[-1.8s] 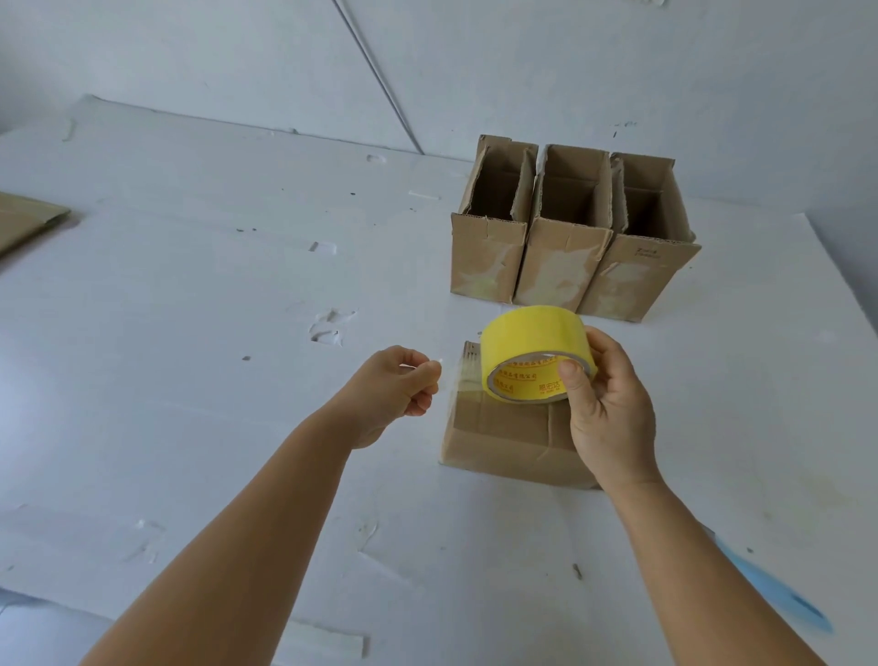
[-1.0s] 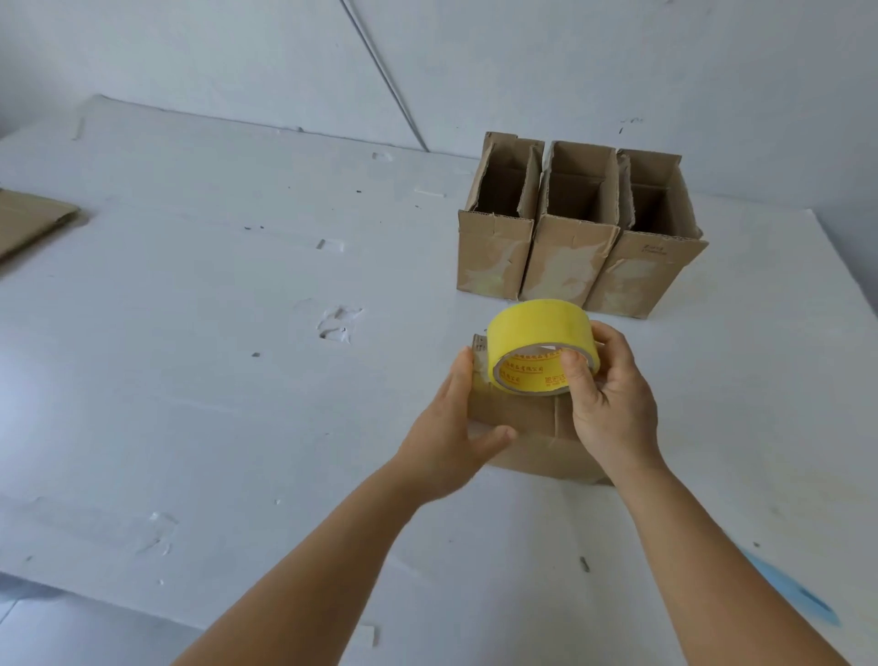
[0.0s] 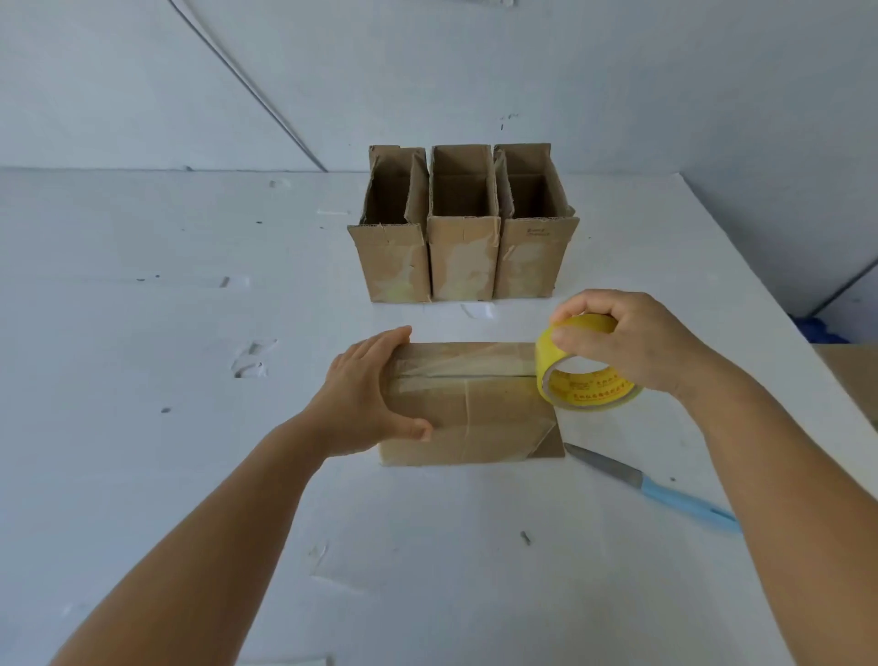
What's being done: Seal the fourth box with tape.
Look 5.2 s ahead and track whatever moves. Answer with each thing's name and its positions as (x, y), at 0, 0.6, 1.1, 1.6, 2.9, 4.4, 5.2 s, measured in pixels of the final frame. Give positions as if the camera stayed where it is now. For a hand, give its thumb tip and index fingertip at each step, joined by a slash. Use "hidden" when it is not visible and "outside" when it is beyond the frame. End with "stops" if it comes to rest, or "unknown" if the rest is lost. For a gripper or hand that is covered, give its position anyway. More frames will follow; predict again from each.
yellow tape roll: (587, 363) (585, 390) (572, 393) (577, 397) (576, 375) (583, 387) (591, 372)
knife with blue handle: (653, 488) (653, 488) (653, 488) (653, 488) (653, 488) (709, 465) (682, 474)
left hand: (434, 433)/(409, 325) (437, 432)/(413, 326) (551, 423)/(529, 327) (569, 424)/(558, 330) (558, 368)/(609, 337) (566, 368)/(608, 319) (558, 370)/(605, 312)
right hand: (549, 332)/(549, 324) (544, 367)/(547, 360) (536, 366)/(544, 357) (613, 361)/(596, 363) (609, 449)/(619, 427) (635, 406)/(617, 393) (579, 401)/(561, 392)

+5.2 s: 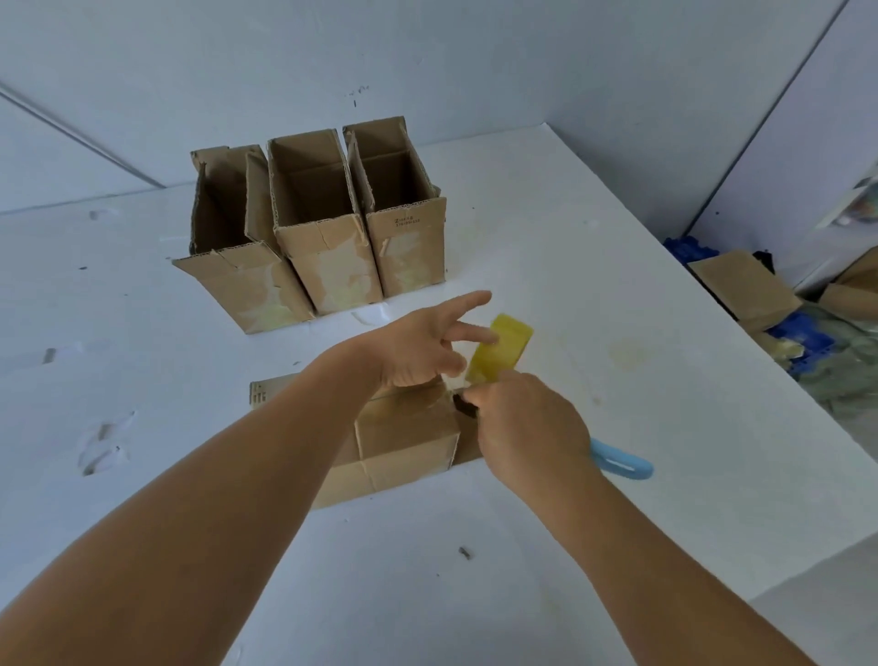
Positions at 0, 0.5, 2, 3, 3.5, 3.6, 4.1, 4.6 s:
yellow tape roll: (499, 350) (503, 356) (555, 368) stops
brown cardboard box: (377, 437) (377, 437) (377, 437) (356, 426) (351, 438) (353, 438) (355, 439) (272, 457)
knife with blue handle: (593, 452) (581, 459) (581, 426) stops
left hand: (456, 368)/(491, 293) (463, 365)/(498, 301) (466, 325)/(487, 281) (398, 415)/(402, 384) (339, 459)/(310, 388) (314, 451)/(273, 397) (300, 448)/(278, 451) (178, 483)/(170, 475)
right hand: (482, 399)/(464, 392) (541, 424)/(539, 419) (490, 338)/(486, 375) (440, 382)/(455, 406) (422, 402)/(424, 370) (425, 401)/(419, 377) (428, 401)/(431, 430) (375, 397)/(362, 385)

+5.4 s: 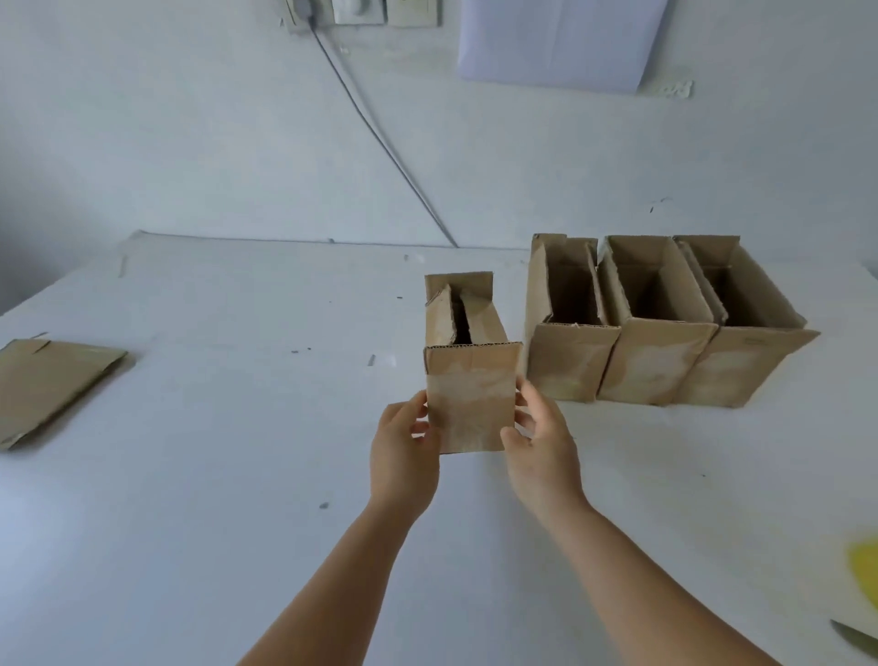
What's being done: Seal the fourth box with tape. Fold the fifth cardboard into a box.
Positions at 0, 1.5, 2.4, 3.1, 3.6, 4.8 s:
brown cardboard box: (469, 371) (487, 320) stops
brown foldable cardboard box: (49, 387) (49, 387) (49, 387) (49, 387) (49, 387) (85, 417)
left hand: (429, 420)/(436, 390) (440, 455)/(444, 404) outside outside outside outside
right hand: (510, 423)/(514, 369) (480, 456)/(495, 411) outside/(177, 630) outside outside (34, 464)/(95, 425)

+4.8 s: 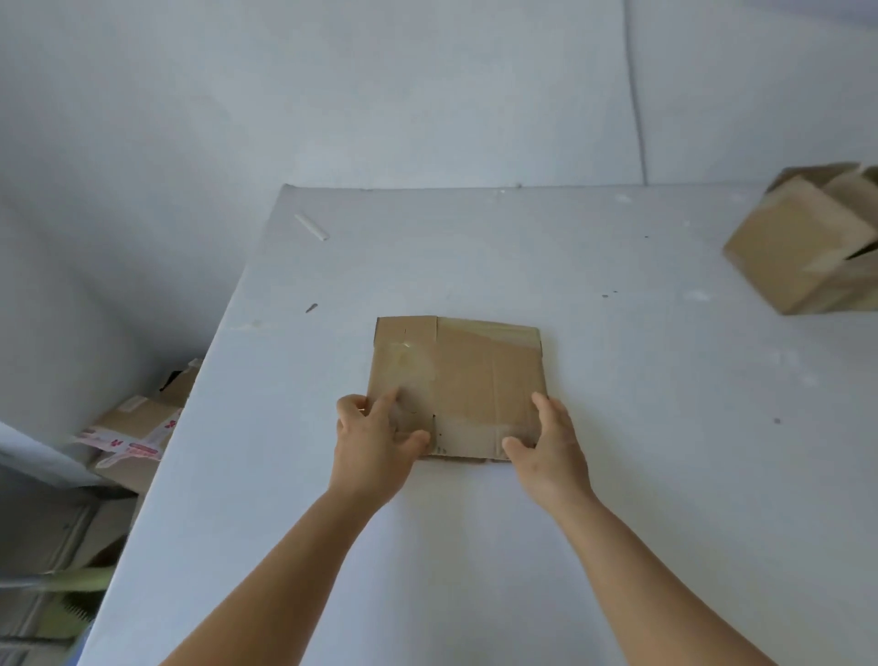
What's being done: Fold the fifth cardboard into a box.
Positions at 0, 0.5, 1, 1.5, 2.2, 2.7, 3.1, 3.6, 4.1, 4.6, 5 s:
brown foldable cardboard box: (458, 387) (686, 454) outside outside outside outside outside outside outside outside outside
left hand: (420, 430)/(398, 385) (689, 512)/(658, 450) outside outside outside outside outside outside outside outside outside
right hand: (509, 435)/(538, 387) (800, 537)/(829, 482) outside outside outside outside outside outside outside outside outside

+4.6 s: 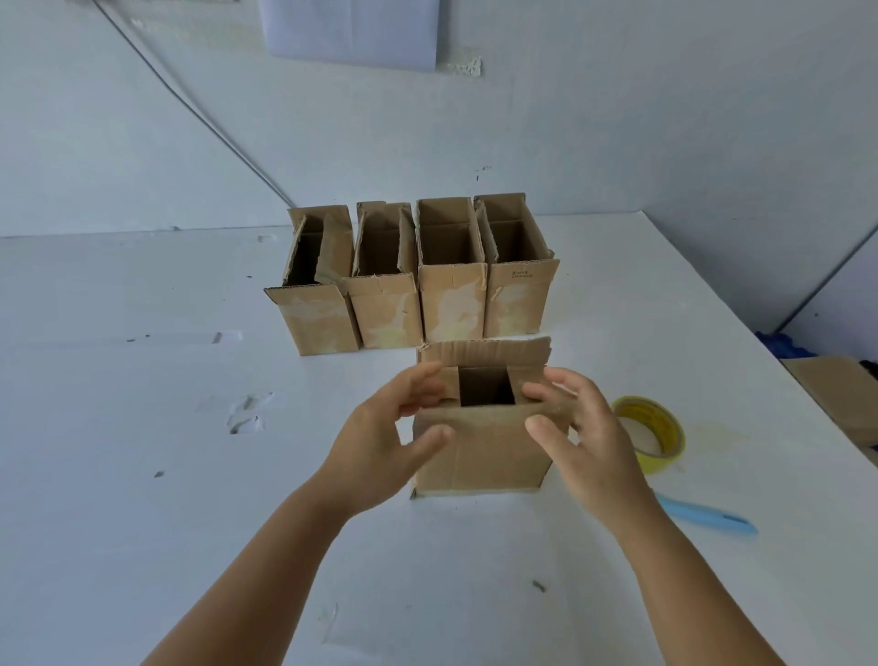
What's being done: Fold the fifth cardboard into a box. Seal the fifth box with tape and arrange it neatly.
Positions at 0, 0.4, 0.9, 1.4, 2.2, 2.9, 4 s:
yellow tape roll: (648, 433) (648, 433) (648, 433) (640, 432) (600, 318) (539, 325) (512, 347)
brown foldable cardboard box: (483, 423) (482, 427) (485, 423) (495, 420) (505, 424) (493, 432) (493, 432)
left hand: (454, 423)/(443, 359) (453, 410)/(461, 380) (532, 420)/(519, 356) (560, 424)/(539, 359) (553, 425)/(526, 342) (502, 334)/(503, 339) (435, 361)/(440, 376)
right hand: (528, 417)/(538, 370) (520, 405)/(512, 367) (530, 407)/(544, 355) (640, 451)/(627, 413) (587, 347)/(604, 336) (521, 368)/(537, 360) (546, 344)/(546, 307)

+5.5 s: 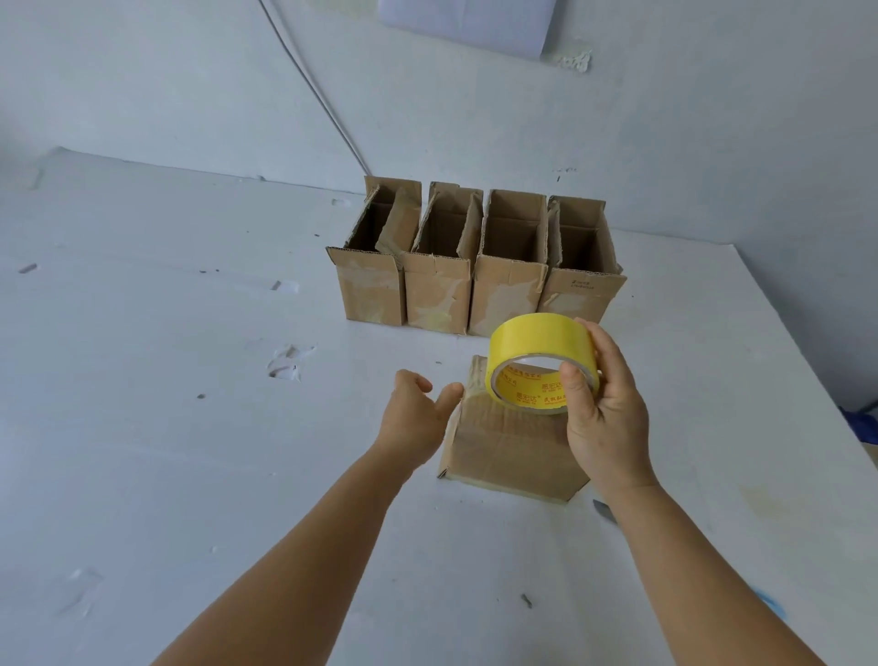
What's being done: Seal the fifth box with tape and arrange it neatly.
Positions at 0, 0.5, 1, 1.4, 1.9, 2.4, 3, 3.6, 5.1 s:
yellow tape roll: (543, 363) (540, 367) (541, 365) (540, 362) (572, 364) (675, 415) (658, 430) (663, 427) (675, 447)
brown foldable cardboard box: (513, 437) (517, 442) (521, 438) (517, 438) (526, 434) (529, 430) (534, 429) (523, 425) (543, 434)
left hand: (456, 380)/(431, 389) (480, 414)/(466, 401) (506, 437)/(473, 374) (519, 436)/(475, 359) (520, 451)/(507, 340) (519, 449)/(511, 340) (548, 450)/(536, 345) (636, 462)/(625, 363) (627, 405)/(682, 401)
right hand: (571, 363)/(575, 318) (563, 363)/(573, 326) (567, 363)/(578, 327) (564, 358)/(577, 325) (575, 369)/(584, 322) (648, 358)/(635, 368) (628, 377)/(619, 385) (693, 392)/(667, 403) (673, 431)/(686, 394)

